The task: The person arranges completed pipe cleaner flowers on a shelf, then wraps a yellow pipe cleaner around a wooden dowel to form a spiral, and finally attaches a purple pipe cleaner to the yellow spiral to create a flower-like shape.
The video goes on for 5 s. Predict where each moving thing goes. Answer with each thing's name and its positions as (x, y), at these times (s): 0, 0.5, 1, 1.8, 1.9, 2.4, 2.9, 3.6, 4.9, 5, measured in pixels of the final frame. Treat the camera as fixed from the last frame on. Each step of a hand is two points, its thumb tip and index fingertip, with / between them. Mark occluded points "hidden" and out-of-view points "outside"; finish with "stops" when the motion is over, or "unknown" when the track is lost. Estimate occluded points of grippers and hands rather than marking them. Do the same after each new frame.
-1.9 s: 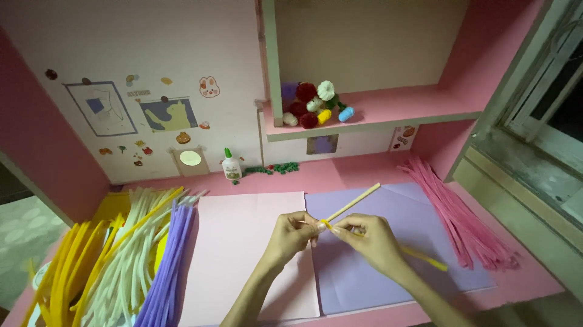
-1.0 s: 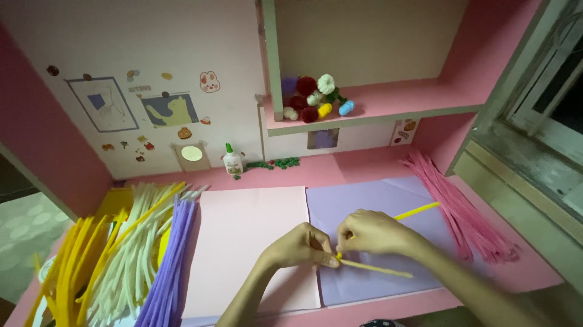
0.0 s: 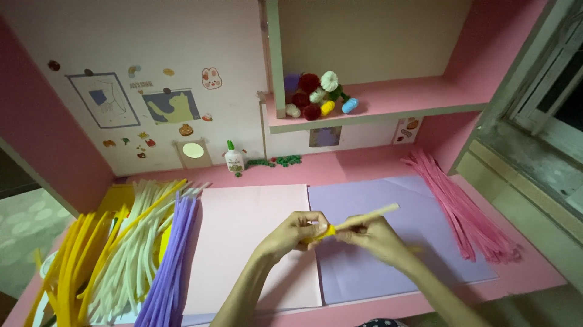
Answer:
wooden dowel: (341, 227) (338, 252) (336, 212) (337, 249) (330, 240) (330, 205) (347, 261) (330, 205) (334, 203) (334, 203)
yellow pipe cleaner: (330, 231) (340, 251) (331, 216) (340, 248) (337, 238) (326, 210) (337, 260) (326, 210) stops
left hand: (328, 225)/(324, 236) (335, 255)/(337, 255) (326, 214)/(331, 218) (331, 247)/(334, 252) (327, 239)/(329, 242) (320, 209)/(327, 209) (333, 254)/(335, 259) (320, 213)/(329, 209) stops
right hand: (336, 238)/(335, 236) (340, 249)/(347, 253) (339, 226)/(336, 229) (348, 243)/(349, 249) (341, 235)/(348, 238) (336, 218)/(333, 219) (343, 260)/(348, 258) (338, 215)/(334, 221) (343, 217)/(339, 218) (341, 218)/(336, 221)

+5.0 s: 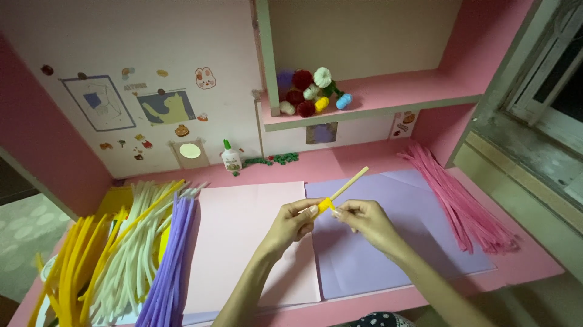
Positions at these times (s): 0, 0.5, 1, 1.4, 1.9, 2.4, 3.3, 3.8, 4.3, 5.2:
wooden dowel: (331, 199) (343, 248) (327, 222) (335, 207) (342, 251) (330, 203) (338, 255) (326, 222) (328, 226) (328, 201)
yellow pipe cleaner: (324, 205) (335, 248) (330, 220) (326, 213) (335, 251) (325, 206) (331, 254) (326, 222) (326, 227) (331, 198)
left hand: (317, 207)/(328, 201) (328, 243)/(334, 247) (325, 223)/(336, 217) (318, 214)/(332, 209) (328, 246)/(335, 248) (317, 210)/(326, 205) (325, 248)/(332, 254) (320, 220)/(328, 224) (322, 224)/(331, 228) (315, 220)/(318, 211)
right hand: (338, 213)/(333, 217) (341, 238)/(350, 239) (347, 217)/(344, 220) (339, 213)/(337, 213) (345, 242)/(351, 239) (342, 209)/(337, 205) (347, 251)/(350, 253) (340, 219)/(344, 216) (345, 208)/(348, 219) (363, 174)/(355, 178)

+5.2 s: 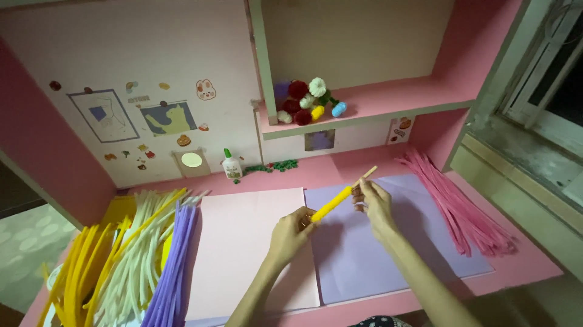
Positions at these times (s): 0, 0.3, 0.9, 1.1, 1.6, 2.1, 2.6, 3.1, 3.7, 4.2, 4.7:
wooden dowel: (328, 207) (317, 222) (317, 230) (318, 231) (338, 225) (463, 183) (406, 225) (389, 229) (394, 228) stops
yellow pipe cleaner: (331, 204) (322, 215) hidden hidden hidden (322, 229) (304, 218) (306, 226) (327, 222) (328, 211) (337, 210)
left hand: (316, 226)/(318, 217) (318, 233)/(313, 203) (329, 227)/(322, 229) (327, 230)/(320, 231) (329, 234)/(322, 235) (316, 233)/(308, 230) (306, 224)/(306, 214) (313, 227)/(322, 221) (327, 234)/(320, 224) (181, 228)/(185, 231) (168, 202)/(169, 204)
right hand: (362, 180)/(354, 184) (341, 195)/(336, 202) (340, 197)/(338, 213) (343, 201)/(342, 210) (379, 184)/(372, 189) (524, 177)/(527, 180) (418, 244)/(429, 246) (392, 243)/(395, 245) (328, 200)/(316, 210) (323, 186)/(311, 191) (330, 184)/(318, 196)

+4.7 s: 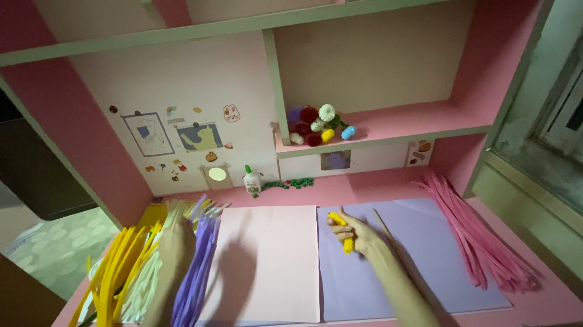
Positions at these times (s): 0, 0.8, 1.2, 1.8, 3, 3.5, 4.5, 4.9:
yellow pipe cleaner: (345, 232) (360, 219) (360, 220) (355, 218) (350, 219) (352, 228) stops
purple pipe cleaner: (196, 209) (332, 256) (346, 270) (349, 271) (348, 268) (348, 262) (354, 257) (351, 252)
left hand: (188, 213)/(189, 215) (330, 256)/(330, 259) (346, 269)/(343, 272) (350, 258)/(348, 265) (349, 251)/(347, 253) (350, 253)/(346, 257) (350, 265)/(346, 276) (350, 249)/(345, 261)
right hand: (339, 206)/(327, 216) (367, 197)/(347, 201) (364, 198)/(349, 202) (363, 197)/(350, 196) (350, 197)/(341, 197) (356, 197)/(350, 206) (363, 199)/(356, 205) (355, 198)/(351, 206)

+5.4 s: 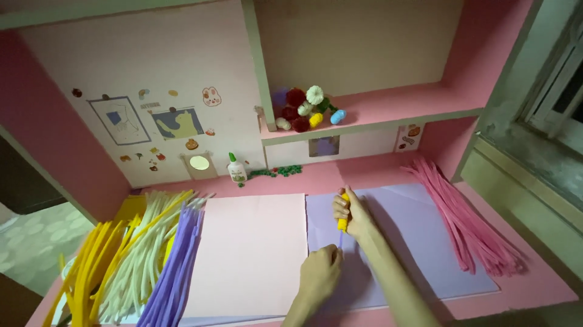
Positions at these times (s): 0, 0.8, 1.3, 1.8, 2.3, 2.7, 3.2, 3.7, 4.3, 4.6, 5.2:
yellow pipe cleaner: (343, 213) (342, 212) (334, 217) (331, 208) (325, 227) (324, 231) (342, 214) (316, 217) (321, 204) (304, 237) (302, 248)
purple pipe cleaner: (342, 241) (339, 238) (324, 231) (319, 225) (332, 254) (320, 252) (333, 237) (301, 209) (305, 208) (302, 240) (307, 233)
left hand: (337, 251)/(334, 265) (321, 257)/(336, 238) (309, 222)/(326, 229) (254, 227)/(273, 207) (321, 195)/(326, 207) (330, 208)/(339, 218) (327, 256)/(338, 232) (289, 198)/(300, 194) (222, 197)/(261, 183) (300, 207)/(313, 215) (312, 219)/(318, 223)
right hand: (346, 185)/(342, 193) (344, 188)/(340, 193) (335, 196)/(330, 201) (343, 191)/(337, 189) (322, 194)/(316, 196) (333, 188)/(327, 189) (356, 187)/(351, 186) (335, 191)/(330, 190) (349, 190)/(346, 193) (325, 198)/(325, 199) (326, 190)/(319, 199)

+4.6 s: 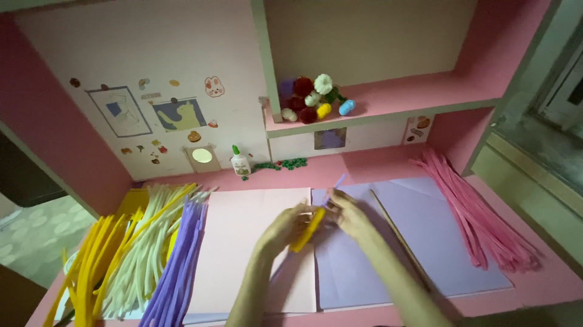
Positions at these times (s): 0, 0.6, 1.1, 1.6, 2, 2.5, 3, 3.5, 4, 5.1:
yellow pipe cleaner: (309, 230) (307, 240) (315, 213) (330, 205) (333, 203) (319, 212) (291, 209) (290, 207) (285, 205) (283, 205)
purple pipe cleaner: (307, 233) (313, 226) (304, 206) (315, 190) (316, 197) (315, 230) (296, 229) (300, 230) (306, 224) (298, 228)
left hand: (306, 200)/(318, 207) (318, 211)/(324, 215) (295, 200)/(293, 189) (304, 210)/(304, 196) (324, 226)/(329, 229) (331, 249)/(339, 249) (317, 217)/(322, 219) (317, 210)/(317, 212) (291, 195)/(290, 190) (300, 202)/(302, 196)
right hand: (330, 191)/(330, 192) (332, 183)/(325, 191) (314, 199)/(309, 217) (325, 187)/(314, 204) (324, 189)/(329, 205) (319, 201)/(326, 220) (325, 188)/(323, 194) (316, 205)/(315, 207) (318, 198)/(320, 196) (304, 208)/(309, 201)

